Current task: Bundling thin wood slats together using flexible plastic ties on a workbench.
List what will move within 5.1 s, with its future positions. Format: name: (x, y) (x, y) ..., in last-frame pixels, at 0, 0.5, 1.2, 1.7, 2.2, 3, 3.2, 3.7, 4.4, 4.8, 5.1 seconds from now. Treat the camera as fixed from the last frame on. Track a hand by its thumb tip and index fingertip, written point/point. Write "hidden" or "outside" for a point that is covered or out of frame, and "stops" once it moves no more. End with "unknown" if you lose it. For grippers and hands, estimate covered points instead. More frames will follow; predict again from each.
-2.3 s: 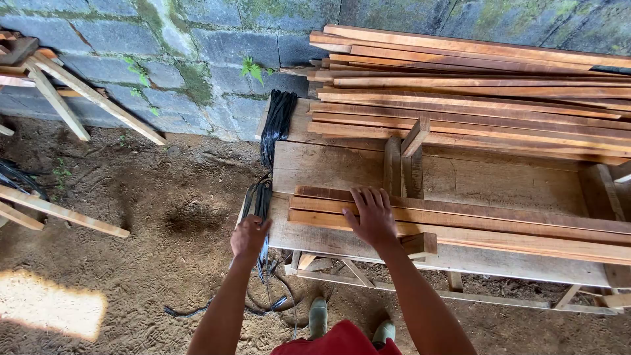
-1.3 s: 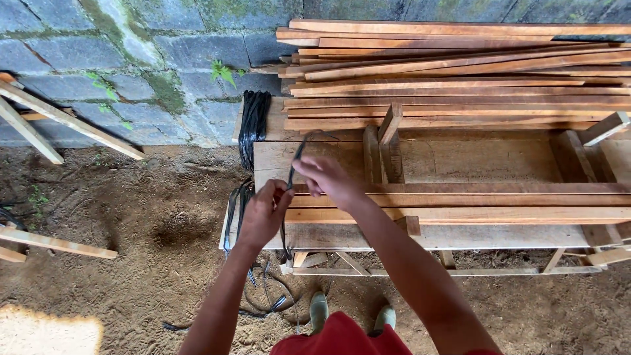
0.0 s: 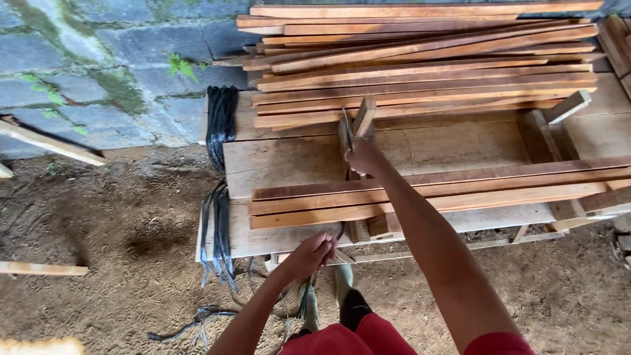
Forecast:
black plastic tie: (347, 187) (343, 185) (348, 169) (346, 170) (347, 173) (344, 183) (341, 183) (342, 180) (343, 179) (343, 179) (343, 186)
left hand: (328, 243)/(333, 248) (347, 201)/(353, 199) (349, 158)/(355, 160) (353, 159)/(353, 162) (355, 156)/(355, 156) (336, 167)/(349, 178) (336, 166)/(345, 170) (312, 182)/(314, 191) (338, 164)/(344, 160) (339, 171)/(349, 176) (338, 171)/(348, 176)
right hand: (348, 156)/(350, 161) (355, 153)/(344, 156) (352, 154)/(349, 145) (352, 151)/(350, 150) (358, 153)/(355, 150) (359, 169)/(351, 166) (352, 169)/(344, 163) (359, 160)/(368, 165) (340, 148)/(336, 156) (331, 143)/(338, 151) (319, 161)/(327, 170)

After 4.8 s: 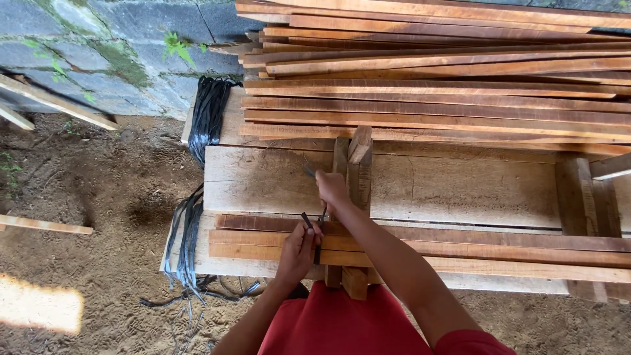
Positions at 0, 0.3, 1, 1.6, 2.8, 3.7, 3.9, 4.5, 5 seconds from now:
black plastic tie: (319, 229) (320, 235) (320, 238) (317, 232) (319, 223) (320, 230) (320, 229) (311, 228) (310, 237)
left hand: (310, 227)/(322, 234) (310, 227)/(321, 234) (315, 236)/(323, 241) (304, 228)/(313, 219) (317, 228)/(319, 229) (318, 237)/(322, 233) (319, 233)/(323, 233) (307, 203)/(310, 215) (301, 200)/(308, 208)
right hand: (318, 175)/(323, 187) (302, 192)/(309, 204) (303, 190)/(311, 203) (308, 179)/(308, 193) (297, 192)/(299, 204) (304, 192)/(311, 201) (305, 190)/(315, 204) (327, 214)/(332, 214) (323, 241)/(309, 226)

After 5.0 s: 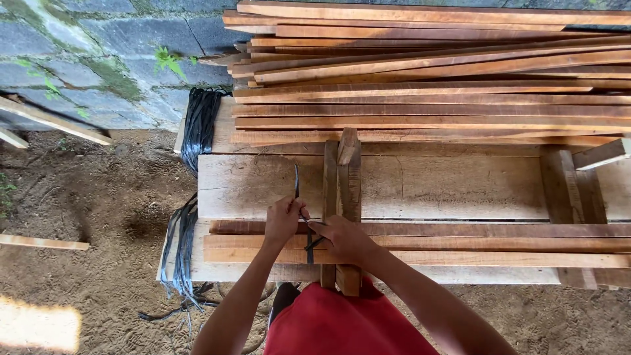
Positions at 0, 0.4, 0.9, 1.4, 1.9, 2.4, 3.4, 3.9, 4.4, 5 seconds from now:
left hand: (299, 199)/(307, 208) (305, 211)/(308, 214) (311, 211)/(309, 221) (316, 222)/(310, 219) (315, 217)/(312, 215) (312, 219)/(313, 215) (309, 223)/(302, 223) (307, 223)/(297, 224) (318, 227)/(305, 220) (307, 228)/(305, 229)
right hand: (323, 239)/(308, 224) (323, 240)/(308, 222) (323, 232)/(314, 219) (293, 188)/(291, 191) (317, 224)/(316, 212) (314, 222)/(308, 213) (312, 220)/(307, 218) (311, 219)/(316, 223) (309, 217)/(316, 216) (299, 196)/(307, 197)

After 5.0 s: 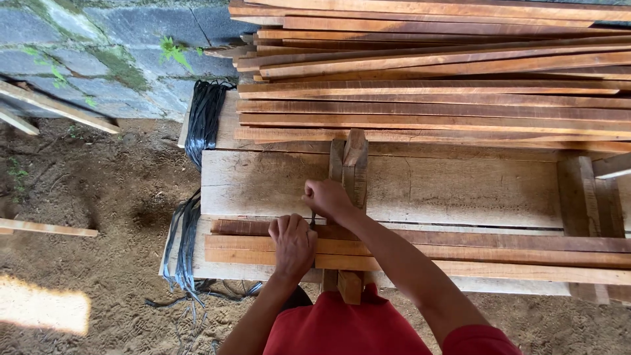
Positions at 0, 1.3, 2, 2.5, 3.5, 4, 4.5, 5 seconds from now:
bundle of thin wood slats: (437, 253) (444, 253) (448, 244) (448, 244) (448, 244) (448, 244) (448, 244) (439, 239)
black plastic tie: hidden hidden (175, 228) (138, 233) (487, 330) (547, 274) outside (592, 225)
left hand: (310, 231)/(308, 231) (261, 229)/(262, 221) (183, 249)/(170, 250) (141, 258)/(135, 255) outside/(488, 344) (543, 285)/(547, 275) (558, 261)/(563, 250) (577, 274)/(570, 227)
right hand: (304, 196)/(312, 198) (258, 233)/(267, 216) (258, 243)/(262, 221) (248, 253)/(255, 221) (536, 350)/(525, 340) (597, 296)/(579, 288) outside (588, 217)/(589, 221)

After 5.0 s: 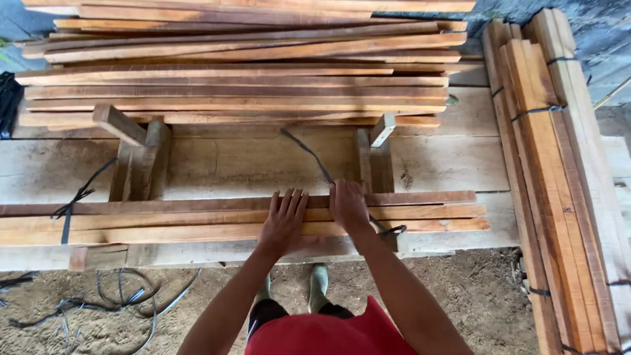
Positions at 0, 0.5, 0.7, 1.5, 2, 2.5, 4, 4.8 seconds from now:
black plastic tie: (340, 192) (342, 193) (341, 195) (355, 197) (355, 197) (375, 241) (356, 199) (358, 205)
left hand: (318, 236)/(306, 195) (305, 240)/(306, 194) (305, 241)/(306, 195) (324, 240)/(321, 232) (326, 257)/(343, 238) (343, 282)/(360, 263) (358, 199)/(357, 196) (362, 196)/(358, 194)
right hand: (330, 186)/(336, 189) (334, 188)/(338, 191) (332, 188)/(337, 193) (344, 190)/(343, 197) (345, 186)/(345, 187) (366, 214)/(368, 214) (371, 180)/(366, 166) (364, 186)/(361, 191)

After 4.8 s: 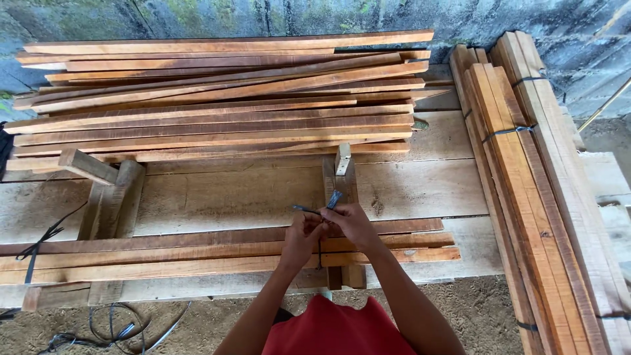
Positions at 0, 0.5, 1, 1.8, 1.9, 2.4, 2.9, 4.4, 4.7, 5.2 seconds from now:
left hand: (324, 223)/(322, 220) (316, 224)/(323, 232) (313, 213)/(317, 215) (308, 209)/(297, 205) (308, 205)/(295, 206) (316, 216)/(327, 226) (309, 225)/(320, 228) (318, 240)/(329, 231) (315, 213)/(327, 222) (316, 215)/(321, 231)
right hand: (323, 212)/(322, 217) (332, 226)/(324, 221) (328, 224)/(321, 221) (313, 184)/(307, 193) (304, 182)/(302, 192) (321, 175)/(320, 186) (303, 183)/(308, 194) (324, 187)/(318, 196) (332, 185)/(331, 191) (314, 185)/(316, 199)

